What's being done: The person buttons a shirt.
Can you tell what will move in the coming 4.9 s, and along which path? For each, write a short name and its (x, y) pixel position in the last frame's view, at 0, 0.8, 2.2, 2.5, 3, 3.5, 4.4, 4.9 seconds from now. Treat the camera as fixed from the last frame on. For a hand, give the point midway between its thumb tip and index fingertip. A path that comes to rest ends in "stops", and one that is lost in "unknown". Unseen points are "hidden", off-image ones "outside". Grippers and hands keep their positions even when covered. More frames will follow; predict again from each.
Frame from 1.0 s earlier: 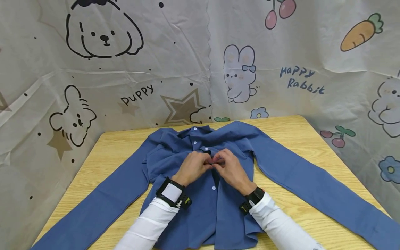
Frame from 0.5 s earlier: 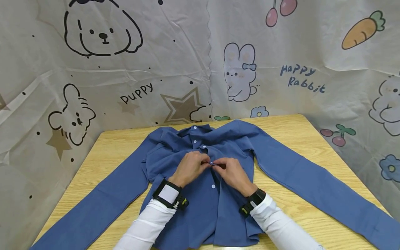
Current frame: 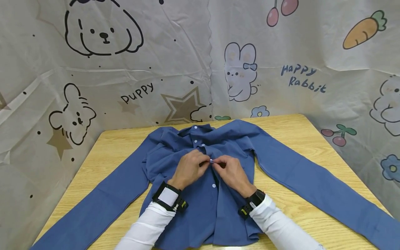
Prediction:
left hand: (205, 160) (205, 157) (204, 157) (201, 152) (199, 167) (205, 180) (207, 181) (205, 170)
right hand: (208, 162) (207, 159) (207, 157) (204, 154) (210, 152) (208, 166) (211, 185) (215, 183)

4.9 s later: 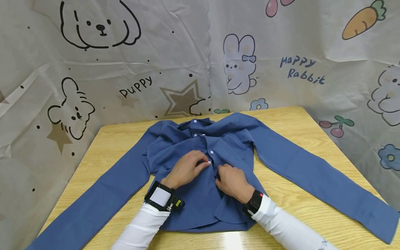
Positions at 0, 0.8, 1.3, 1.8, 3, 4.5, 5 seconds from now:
left hand: (205, 163) (212, 160) (212, 160) (211, 160) (212, 165) (211, 159) (211, 157)
right hand: (215, 176) (215, 156) (214, 158) (212, 161) (212, 164) (215, 160) (216, 159)

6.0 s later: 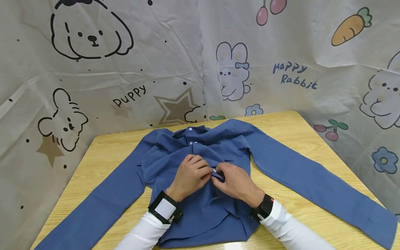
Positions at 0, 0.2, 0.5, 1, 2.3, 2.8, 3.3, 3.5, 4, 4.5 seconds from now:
blue button-up shirt: (206, 186) (204, 184) (202, 181) (203, 179) (202, 179) (204, 177) (203, 173) (203, 171) (203, 164) (203, 164)
left hand: (207, 168) (200, 164) (183, 146) (169, 130) (172, 134) (175, 129) (175, 119) (173, 110) (167, 104) (173, 118)
right hand: (210, 173) (210, 170) (214, 150) (213, 129) (212, 125) (215, 120) (214, 127) (216, 116) (216, 96) (215, 106)

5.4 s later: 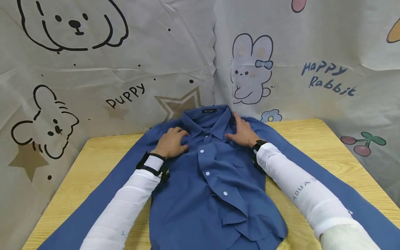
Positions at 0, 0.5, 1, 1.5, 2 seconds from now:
blue button-up shirt: (210, 179) (210, 181) (208, 185) (208, 190) (210, 192)
left hand: (186, 141) (188, 183) (173, 197) (186, 198) (180, 208)
right hand: (224, 125) (230, 163) (240, 172) (231, 178) (236, 190)

